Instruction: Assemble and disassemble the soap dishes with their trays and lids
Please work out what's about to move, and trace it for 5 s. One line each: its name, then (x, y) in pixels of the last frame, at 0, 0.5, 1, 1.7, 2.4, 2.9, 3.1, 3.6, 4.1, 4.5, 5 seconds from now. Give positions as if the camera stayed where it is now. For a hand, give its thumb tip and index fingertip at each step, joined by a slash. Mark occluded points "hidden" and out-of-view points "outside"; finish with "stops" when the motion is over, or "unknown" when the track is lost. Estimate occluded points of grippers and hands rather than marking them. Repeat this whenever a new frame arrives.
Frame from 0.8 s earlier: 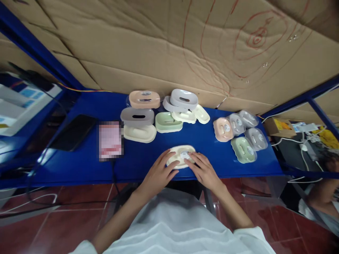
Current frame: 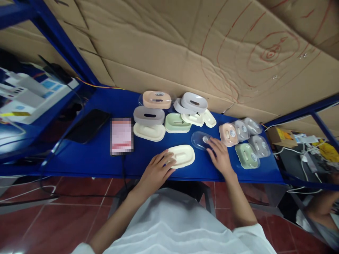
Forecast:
clear oval lid with sticker: (202, 140) (205, 138) (209, 136) (209, 136) (199, 137) (185, 153) (185, 153) (186, 155) (192, 156) (215, 148) (229, 141)
gray slotted oval soap dish: (194, 102) (194, 117) (176, 151) (178, 153) (185, 155) (184, 156) (184, 155) (185, 157) (191, 158) (214, 149) (228, 143)
left hand: (174, 168)/(176, 162) (165, 168)/(169, 159) (169, 162)/(173, 153) (170, 165)/(175, 157) (177, 166)/(180, 149) (178, 165)/(178, 144) (178, 165)/(179, 146) (180, 167)/(181, 148) (184, 166)/(187, 148) (183, 163)/(185, 146) (175, 161)/(178, 146)
right hand: (209, 149)/(206, 140) (198, 132)/(195, 126) (182, 164)/(176, 158) (183, 167)/(178, 161) (200, 150)/(201, 139) (193, 166)/(188, 156) (190, 167)/(184, 160) (190, 172)/(187, 163) (213, 150)/(214, 139) (214, 159)/(222, 145) (198, 134)/(194, 130)

